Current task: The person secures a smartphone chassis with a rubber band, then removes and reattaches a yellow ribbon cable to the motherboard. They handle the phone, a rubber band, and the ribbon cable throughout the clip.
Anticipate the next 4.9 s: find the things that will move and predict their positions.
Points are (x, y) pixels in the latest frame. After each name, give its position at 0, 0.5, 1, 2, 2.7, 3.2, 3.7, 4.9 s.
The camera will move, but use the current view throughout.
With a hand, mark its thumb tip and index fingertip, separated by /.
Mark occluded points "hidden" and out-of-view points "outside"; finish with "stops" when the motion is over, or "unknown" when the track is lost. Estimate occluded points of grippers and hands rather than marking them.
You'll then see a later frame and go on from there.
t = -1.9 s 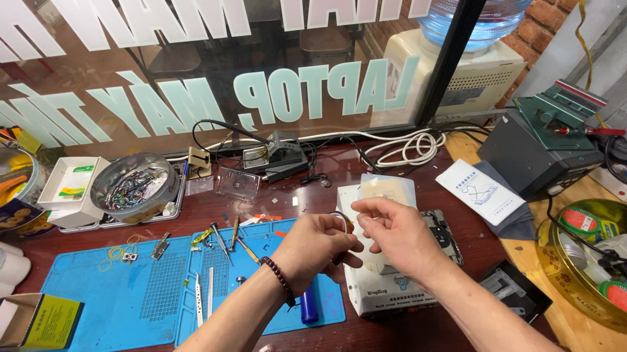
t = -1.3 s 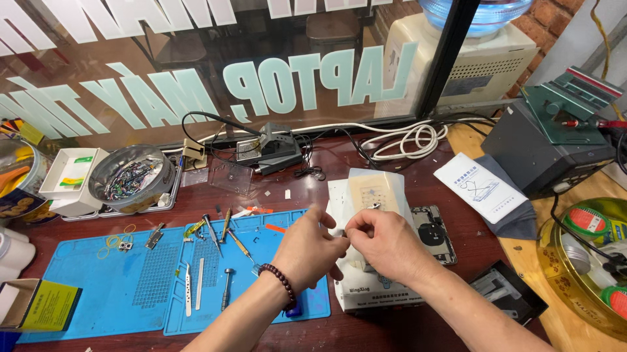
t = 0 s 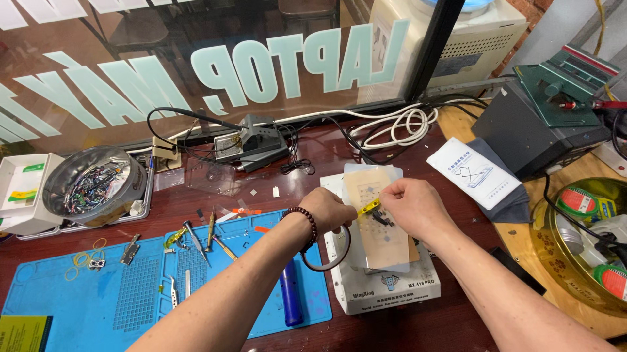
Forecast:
thin amber tape roll: (325, 245) (325, 250) (328, 251) (331, 252) (331, 254) (330, 253) (331, 250) (316, 257)
left hand: (351, 215)/(344, 226) (356, 219)/(346, 229) (356, 219)/(348, 230) (359, 224)/(353, 234) (357, 228)/(352, 235) (354, 230)/(346, 235) (353, 227)/(351, 223) (341, 235)/(338, 233)
right hand: (385, 198)/(385, 200) (382, 206)/(394, 193) (384, 193)/(386, 197) (418, 242)/(423, 229) (370, 221)/(374, 222) (367, 221)/(368, 219) (365, 222)/(366, 219) (364, 223)/(365, 226)

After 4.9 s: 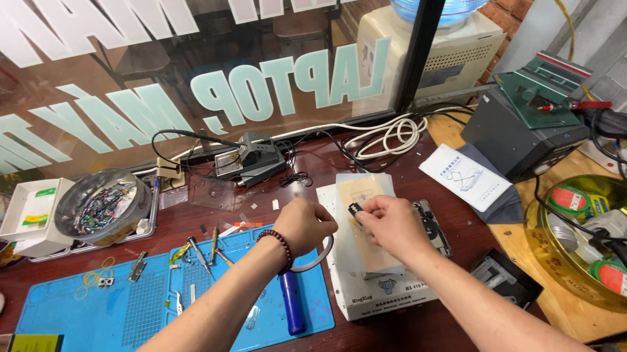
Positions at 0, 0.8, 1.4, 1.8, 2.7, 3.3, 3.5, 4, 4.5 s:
thin amber tape roll: (310, 249) (263, 251) (250, 218) (284, 222) (302, 227) stops
black ribbon cable with yellow tape: (366, 210) (366, 210) (366, 210) (366, 210) (366, 210) (374, 210) (376, 198) (366, 199) (376, 195)
small black razor blade: (355, 209) (334, 199) (433, 241) hidden hidden hidden hidden hidden hidden
left hand: (335, 228)/(332, 226) (256, 218)/(251, 226) (227, 204)/(237, 212) (267, 202)/(270, 208) (346, 220)/(344, 209) (368, 225)/(353, 207) (366, 200)/(368, 204) (362, 198)/(361, 201) (371, 193)/(377, 193)
right hand: (357, 215)/(359, 218) (337, 206)/(339, 207) (437, 243)/(437, 245) (419, 261)/(423, 260) (388, 210)/(389, 202) (381, 221)/(386, 221) (381, 214)/(383, 216) (384, 179)/(369, 190) (387, 185)/(378, 190)

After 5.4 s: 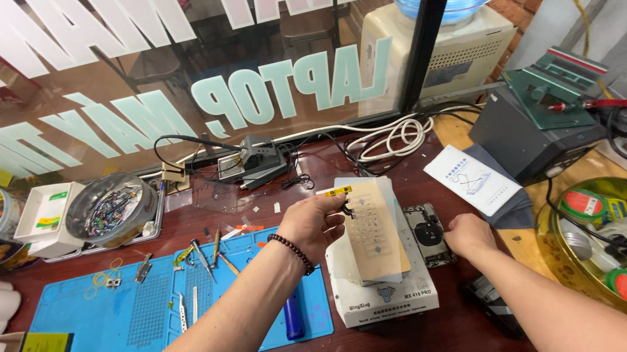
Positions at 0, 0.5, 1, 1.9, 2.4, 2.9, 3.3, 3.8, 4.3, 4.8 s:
black ribbon cable with yellow tape: (340, 197) (323, 200) (346, 214) (352, 195) (355, 194) (351, 193) stops
open smartphone chassis: (428, 235) (436, 228) (396, 194) (365, 229) stops
left hand: (341, 197)/(338, 199) (322, 199)/(321, 202) (342, 216)/(343, 219) (343, 197)/(334, 194) (342, 193)/(338, 189) (334, 198)/(332, 186) stops
right hand: (451, 237)/(451, 227) (454, 235)/(456, 233) (418, 207)/(416, 203) (355, 217)/(362, 201) (351, 214)/(355, 201) (353, 201)/(355, 186) (350, 198)/(346, 190) (349, 198)/(347, 189) (354, 193)/(347, 189) (352, 191)/(347, 190)

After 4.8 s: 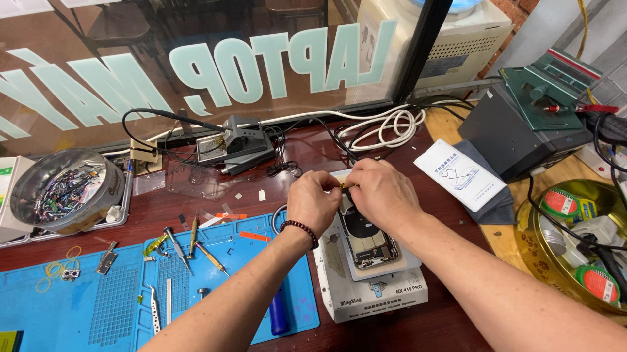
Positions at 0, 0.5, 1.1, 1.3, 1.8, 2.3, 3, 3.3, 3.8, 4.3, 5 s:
left hand: (336, 189)/(334, 184) (340, 184)/(338, 186) (336, 186)/(337, 185) (336, 183)/(335, 183) (335, 176)/(334, 177) (333, 184)/(333, 179) stops
right hand: (356, 187)/(350, 185) (363, 181)/(363, 170) (351, 184)/(356, 179) (350, 184)/(354, 180) (348, 180)/(347, 174) (349, 182)/(347, 178) (348, 186)/(347, 184) (348, 185)/(347, 182) (345, 186)/(346, 181) (372, 172)/(371, 164) (363, 186)/(363, 178)

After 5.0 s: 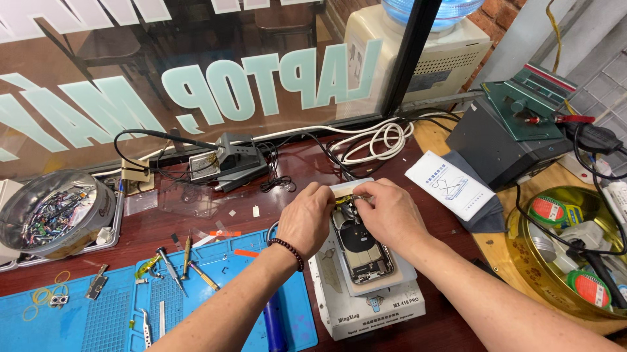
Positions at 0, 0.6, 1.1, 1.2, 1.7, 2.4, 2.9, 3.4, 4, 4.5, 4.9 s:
black ribbon cable with yellow tape: (344, 201) (328, 199) (330, 201) (332, 201) (340, 202) (345, 201) (342, 204) (337, 205) (341, 206) stops
left hand: (330, 205)/(328, 203) (314, 204)/(311, 202) (317, 204)/(315, 202) (317, 206)/(316, 203) (322, 206)/(324, 202) (332, 203)/(331, 201) (331, 204)/(331, 205) (332, 207)/(323, 195) (346, 212)/(318, 201) (347, 214)/(317, 201) (347, 208)/(321, 205)
right hand: (358, 202)/(357, 193) (348, 210)/(358, 195) (357, 201)/(351, 197) (355, 200)/(349, 198) (356, 202)/(351, 196) (355, 203)/(358, 194) (350, 203)/(355, 194) (344, 199)/(353, 194) (371, 210)/(369, 205) (374, 221)/(372, 214) (372, 226)/(372, 213)

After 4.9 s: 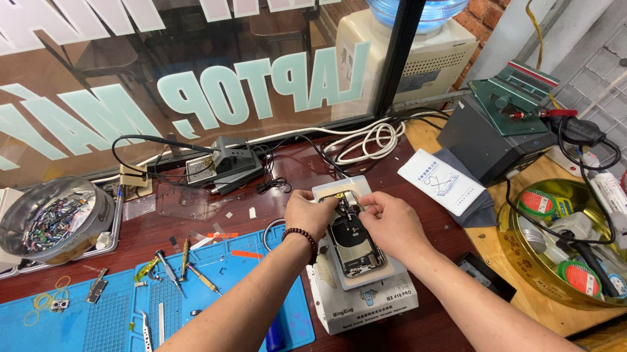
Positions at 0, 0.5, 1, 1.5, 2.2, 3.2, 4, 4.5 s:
thin amber tape roll: (277, 235) (277, 235) (277, 235) (283, 238) (328, 251) (330, 257) (312, 215) (359, 228)
left hand: (337, 200)/(313, 198) (331, 205)/(309, 197) (237, 250)/(237, 251) (294, 253)/(293, 243) (299, 243)/(319, 243) (315, 231)/(321, 258) (281, 202)/(292, 220) (318, 210)/(324, 234)
right hand: (362, 216)/(362, 203) (363, 217)/(362, 205) (364, 219)/(362, 204) (367, 219)/(365, 206) (338, 222)/(323, 218) (344, 223)/(332, 221) (322, 184)/(312, 196) (343, 199)/(333, 199)

